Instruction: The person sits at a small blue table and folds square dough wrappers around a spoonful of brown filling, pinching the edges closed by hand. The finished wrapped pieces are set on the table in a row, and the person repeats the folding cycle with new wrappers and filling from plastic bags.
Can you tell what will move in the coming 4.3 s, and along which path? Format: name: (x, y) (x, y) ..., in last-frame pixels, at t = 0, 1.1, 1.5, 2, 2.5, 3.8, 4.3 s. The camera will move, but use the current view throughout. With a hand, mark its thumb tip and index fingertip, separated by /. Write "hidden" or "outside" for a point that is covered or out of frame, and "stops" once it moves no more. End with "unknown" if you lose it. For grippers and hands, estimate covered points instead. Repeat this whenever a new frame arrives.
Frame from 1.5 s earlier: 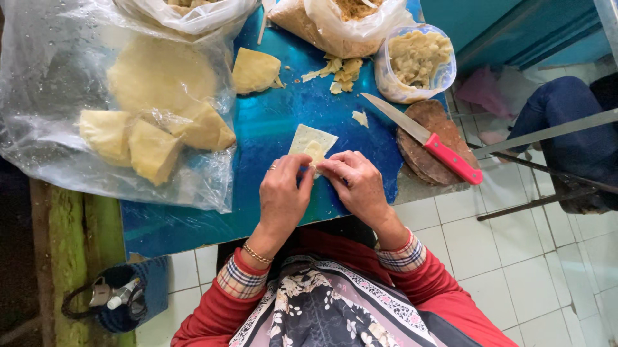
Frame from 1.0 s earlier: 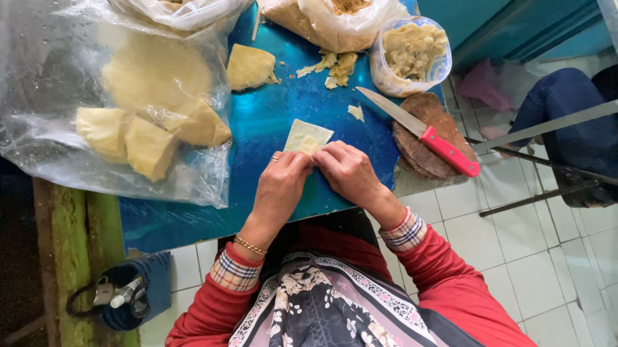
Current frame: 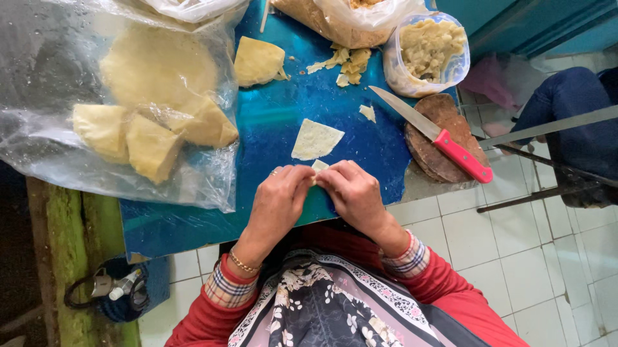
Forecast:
small plastic spoon: hidden hidden hidden outside outside (333, 121) (334, 117)
left hand: (312, 181)/(310, 175) (315, 184)/(309, 186) (313, 185)/(316, 182) (316, 167)/(312, 155) (338, 185)/(327, 154) (307, 153)/(307, 125) (299, 154)/(301, 137)
right hand: (321, 181)/(322, 177) (327, 188)/(332, 184) (328, 187)/(326, 179) (327, 163)/(323, 150) outside (351, 114)/(351, 113) (356, 111)/(355, 109)

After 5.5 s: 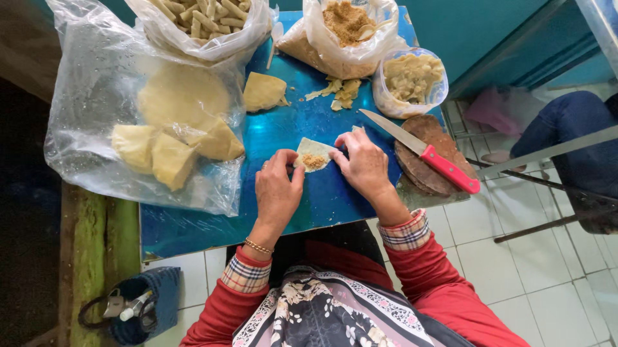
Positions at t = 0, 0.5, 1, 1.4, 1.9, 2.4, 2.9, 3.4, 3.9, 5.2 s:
thin pale dough wrapper: (313, 156) (311, 155) (309, 150) (307, 175) (310, 181) (309, 180) (307, 179) (307, 179) (308, 178) hidden
left hand: (303, 167)/(296, 157) (310, 176)/(310, 163) (306, 162)/(305, 162) (305, 187)/(304, 188) (306, 191)/(303, 193) (310, 195)/(306, 195) (309, 192)/(305, 193) (313, 196)/(311, 192) (310, 193)/(307, 186) (308, 184)/(310, 177)
right hand: (331, 152)/(339, 146) (325, 164)/(326, 155) (316, 169)/(313, 159) (315, 191)/(317, 186) (322, 203)/(314, 193) (319, 194)/(319, 190) (314, 190)/(318, 188) (318, 187)/(321, 183) (317, 189)/(317, 185) (277, 108)/(271, 91)

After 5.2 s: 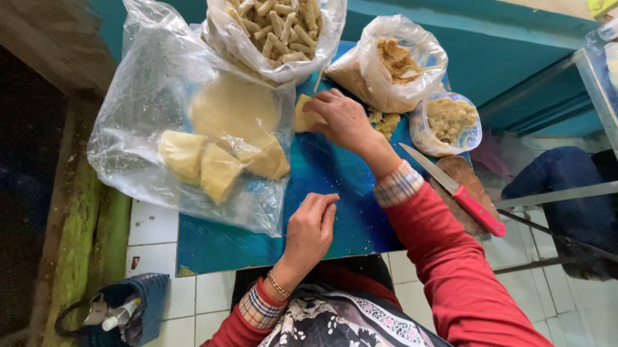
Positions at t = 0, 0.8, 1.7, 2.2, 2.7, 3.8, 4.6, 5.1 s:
thin pale dough wrapper: hidden hidden (337, 185) (339, 165) (344, 168) stops
thin pale dough wrapper: (305, 113) (342, 95) (307, 189) (305, 193) (323, 211) (328, 209) stops
left hand: (333, 206)/(335, 198) (322, 196)/(326, 190) (305, 199)/(303, 197) (304, 199)/(295, 196) (320, 206)/(314, 199) (321, 211)/(316, 198) (322, 210)/(316, 199) (322, 208)/(321, 201)
right hand: (309, 126)/(306, 110) (356, 94)/(348, 92) (351, 178)/(345, 178) (348, 182)/(340, 173) (326, 213)/(328, 202) (337, 205)/(330, 202) (342, 205)/(333, 202) (342, 202)/(333, 202)

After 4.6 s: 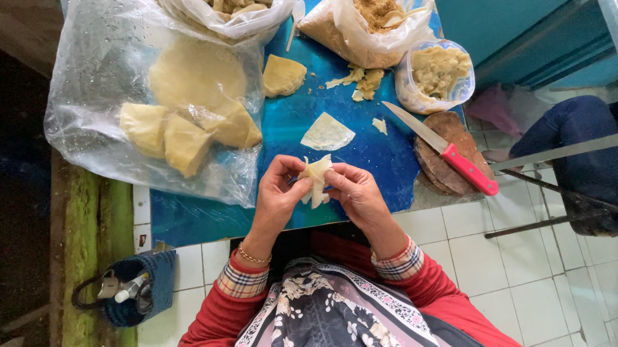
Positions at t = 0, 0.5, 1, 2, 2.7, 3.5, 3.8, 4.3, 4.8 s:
thin pale dough wrapper: (322, 183) (326, 182) (366, 140) (334, 154) stops
thin pale dough wrapper: hidden hidden hidden hidden (324, 198) (333, 172) (338, 174) stops
thin pale dough wrapper: (313, 175) (316, 175) (294, 174) (317, 185) (319, 188) (284, 190) (315, 202) (337, 207) (356, 222)
left hand: (311, 179)/(304, 168) (311, 177)/(309, 170) (283, 170)/(280, 163) (307, 186)/(311, 184) (317, 196)/(311, 192) (268, 192)/(266, 188) (296, 202)/(294, 197) (328, 217)/(313, 191) (337, 223)/(339, 212)
right hand: (333, 173)/(324, 170) (333, 170)/(324, 170) (372, 138)/(365, 134) (313, 196)/(321, 182) (326, 199)/(317, 194) (334, 188)/(329, 172) (341, 195)/(341, 180) (349, 211)/(348, 207) (358, 221)/(354, 215)

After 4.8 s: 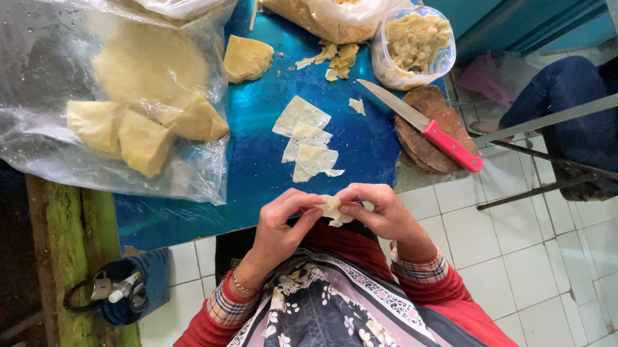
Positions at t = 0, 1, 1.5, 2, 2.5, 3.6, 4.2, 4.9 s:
thin pale dough wrapper: (334, 209) (314, 183) stops
small torn wrapper scrap: (356, 106) (356, 106) (353, 123) (336, 142) (317, 136) (301, 149) (299, 155) (305, 148)
left hand: (320, 210)/(321, 199) (312, 196)/(310, 190) (311, 195)/(308, 189) (293, 184)/(291, 175) (300, 157)/(301, 155) (304, 182)/(306, 175) stops
right hand: (343, 206)/(339, 201) (377, 133)/(378, 124) (364, 126)/(363, 124) (349, 146)/(346, 142) (325, 138)/(323, 133) (302, 150)/(304, 146) (308, 159)/(301, 154) (306, 152)/(303, 141)

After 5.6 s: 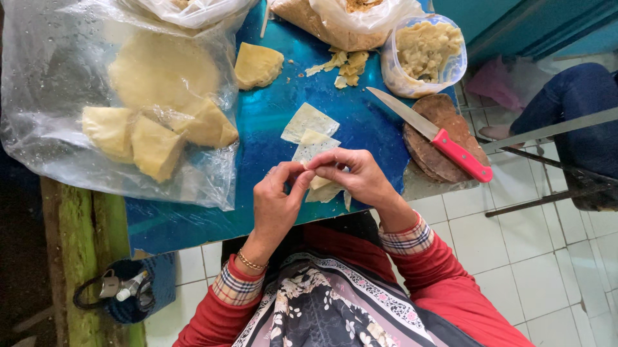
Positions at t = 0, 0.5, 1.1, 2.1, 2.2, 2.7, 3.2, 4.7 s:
small torn wrapper scrap: (307, 167) (308, 168) (312, 148) (310, 159) (309, 157) (309, 151) stops
left hand: (311, 172)/(303, 169) (304, 175)/(304, 172) (300, 165)/(296, 161) (304, 164)/(299, 159) (306, 159)/(300, 150) (298, 153)/(296, 147) (286, 147)/(289, 140) (310, 191)/(315, 176)
right hand: (318, 172)/(312, 166) (318, 170)/(314, 166) (315, 150)/(317, 144) (317, 163)/(317, 156) (318, 156)/(318, 149) (321, 154)/(324, 150) (313, 159)/(314, 154) (345, 177)/(345, 171)

